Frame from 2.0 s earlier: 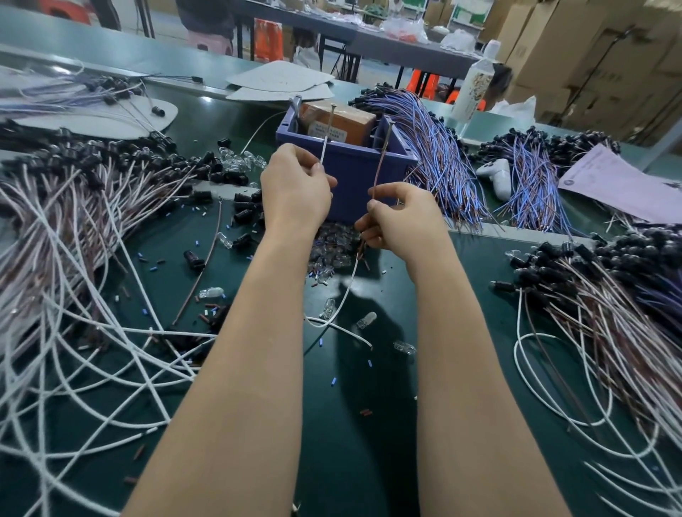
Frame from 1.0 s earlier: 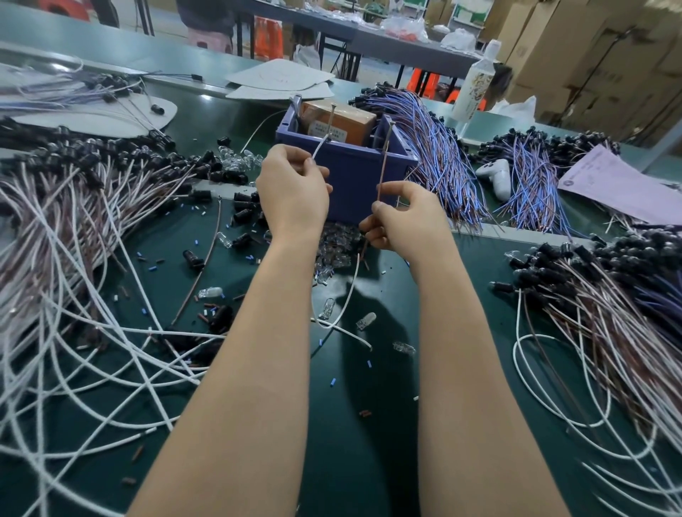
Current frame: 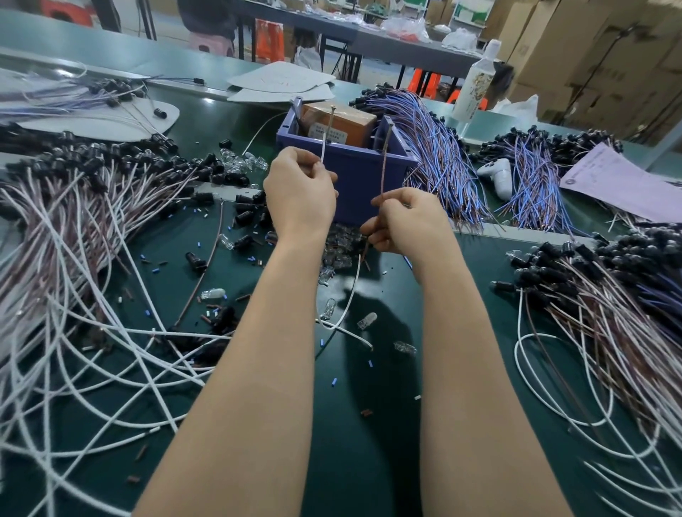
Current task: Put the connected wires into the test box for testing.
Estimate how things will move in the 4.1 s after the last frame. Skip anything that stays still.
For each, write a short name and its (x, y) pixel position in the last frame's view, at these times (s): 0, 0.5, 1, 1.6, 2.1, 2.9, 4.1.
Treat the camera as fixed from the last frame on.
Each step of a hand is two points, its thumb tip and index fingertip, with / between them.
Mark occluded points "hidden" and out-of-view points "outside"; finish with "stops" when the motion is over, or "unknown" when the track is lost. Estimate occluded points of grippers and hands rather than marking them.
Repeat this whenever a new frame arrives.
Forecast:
white and brown wire pair with black socket: (352, 293) (359, 310) (327, 245) (316, 239) (332, 239) (350, 239) (356, 242)
small clear bulb: (405, 348) (405, 348) (405, 348) (405, 348) (394, 289) (372, 175) hidden
small clear bulb: hidden hidden hidden (409, 200) (361, 288) stops
left hand: (313, 163)/(320, 161) (343, 194)/(341, 207) (374, 194)/(374, 203) (360, 176)/(355, 190) (374, 169)/(376, 167) (358, 186)/(363, 176) (371, 181)/(374, 182)
right hand: (390, 210)/(370, 205) (361, 244)/(368, 241) (377, 188)/(377, 196) (410, 187)/(409, 195) (404, 347)/(423, 342) (382, 171)/(379, 164) (376, 172)/(378, 169)

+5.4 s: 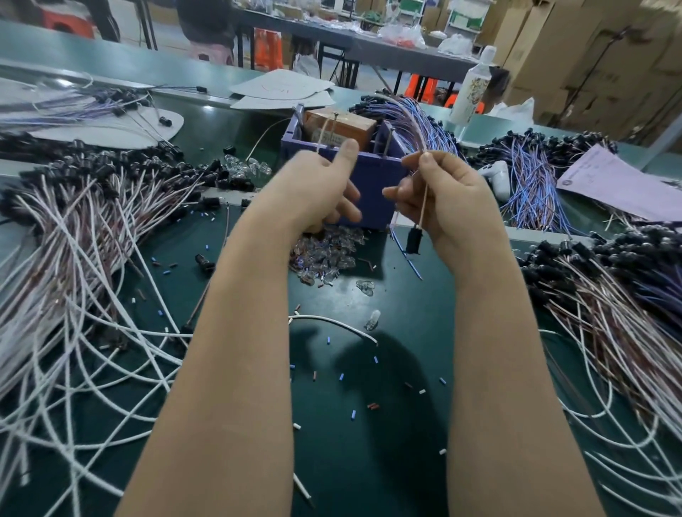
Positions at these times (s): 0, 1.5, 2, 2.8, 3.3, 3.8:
white and brown wire pair with black socket: (420, 222) (343, 259) (341, 280) (350, 279) (349, 280) (380, 291)
left hand: (353, 139)/(357, 198) (229, 89)/(265, 104) (303, 155)/(323, 179) (321, 161)/(341, 180) (327, 161)/(346, 180) (347, 161)/(367, 179)
right hand: (419, 160)/(401, 164) (334, 244)/(332, 260) (396, 185)/(401, 173) (394, 181)/(387, 164) (392, 183)/(385, 167) (380, 199)/(358, 209)

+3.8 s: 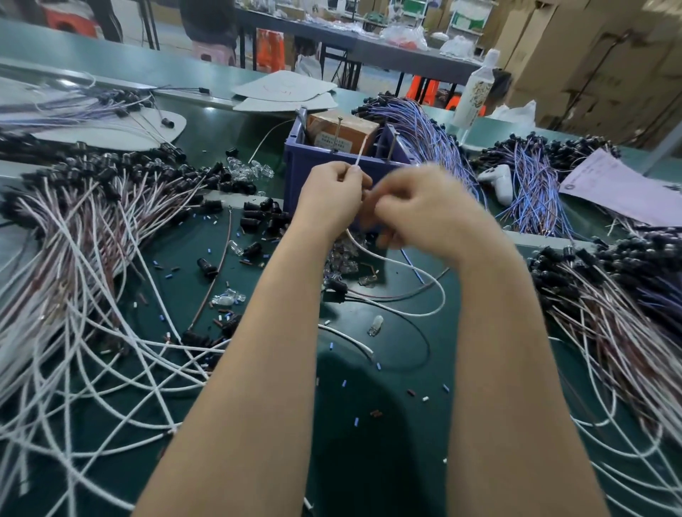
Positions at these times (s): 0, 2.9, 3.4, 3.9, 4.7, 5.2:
white and brown wire pair with black socket: hidden hidden hidden (267, 176) (398, 181) (395, 177)
left hand: (352, 166)/(371, 185) (10, 80)/(11, 76) (16, 94)/(18, 85) (232, 152)/(225, 170) (370, 195)/(370, 219) (323, 164)/(332, 179)
right hand: (386, 206)/(363, 215) (118, 222)/(149, 232) (122, 218)/(136, 228) (285, 160)/(282, 163) (380, 192)/(374, 202) (426, 187)/(409, 205)

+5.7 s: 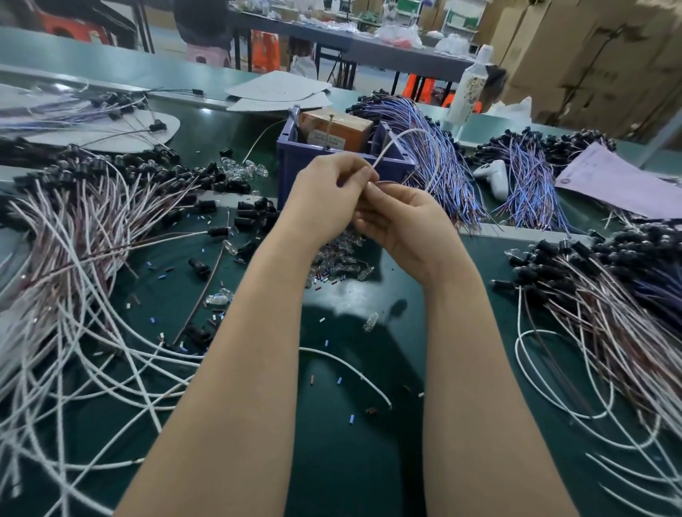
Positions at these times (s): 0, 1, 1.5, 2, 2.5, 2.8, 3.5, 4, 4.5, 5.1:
white and brown wire pair with black socket: (392, 144) (430, 161) (441, 191) (428, 195) (445, 196) (418, 176) (348, 270) (373, 253) (334, 289) (364, 283)
left hand: (366, 168)/(378, 181) (355, 189)/(361, 202) (289, 194)/(301, 185) (342, 194)/(342, 215) (311, 183)/(316, 195) (383, 193)/(381, 186) (320, 114)/(323, 113) (319, 158)/(327, 161) (325, 182)/(338, 189) (321, 178)/(325, 186)
right hand: (361, 187)/(349, 194) (405, 174)/(398, 178) (451, 187)/(444, 189) (447, 188)/(441, 191) (466, 193)/(459, 196) (421, 173)/(417, 178) (331, 176)/(324, 182) (354, 194)/(344, 217) (323, 250)/(325, 258) (368, 179)/(357, 181)

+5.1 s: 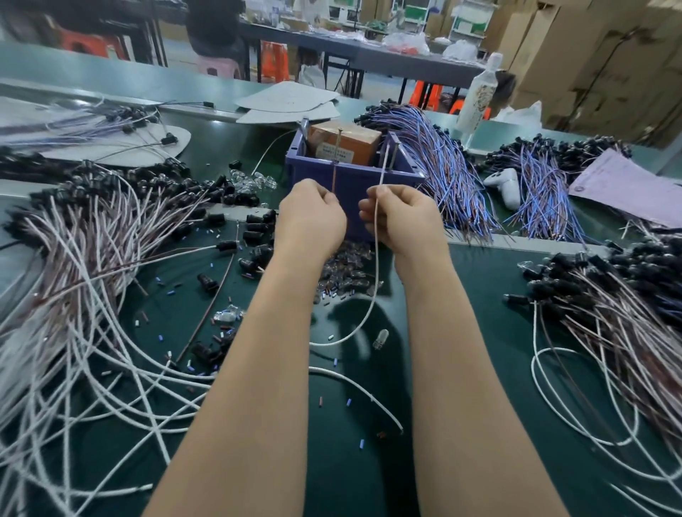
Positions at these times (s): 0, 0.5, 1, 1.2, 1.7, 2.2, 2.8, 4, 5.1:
white and brown wire pair with black socket: (373, 298) (388, 309) (391, 313) (391, 313) (392, 317) (392, 317) (332, 330) (323, 303) (273, 274)
left hand: (329, 193)/(333, 200) (332, 178)/(339, 188) (327, 177)/(338, 186) (327, 179)/(339, 189) (331, 177)/(343, 185) (337, 178)/(348, 185) (311, 235)/(312, 236) (359, 215)/(361, 220) (317, 154)/(316, 152)
right hand: (377, 193)/(366, 196) (385, 203)/(376, 206) (382, 203)/(375, 205) (383, 203)/(376, 207) (384, 197)/(377, 197) (382, 198)/(375, 201) (329, 206)/(325, 208) (358, 199)/(356, 216) (237, 332)/(239, 323)

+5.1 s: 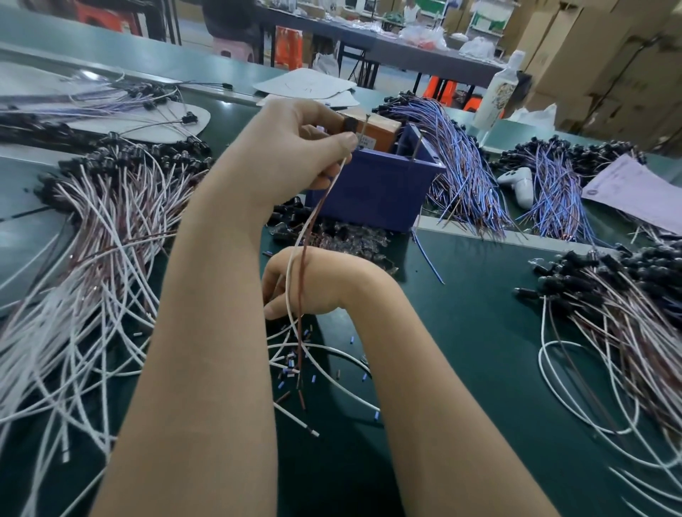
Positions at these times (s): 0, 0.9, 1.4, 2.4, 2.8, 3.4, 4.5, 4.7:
white and brown wire pair with black socket: (300, 250) (315, 281) (320, 284) (310, 310) (311, 325) (400, 190) (393, 219) (389, 229)
left hand: (351, 136)/(351, 135) (376, 196)/(384, 183) (377, 199)/(391, 187) (388, 179)/(395, 177) (382, 187)/(389, 190) (351, 172)/(356, 192) (351, 149)/(373, 186) (351, 163)/(373, 197)
right hand: (261, 305)/(261, 297) (406, 167)/(402, 159) (401, 165)/(404, 154) (401, 164)/(398, 164) (391, 176)/(387, 180) (505, 204)/(508, 195) (447, 188)/(429, 180) (435, 184)/(434, 177)

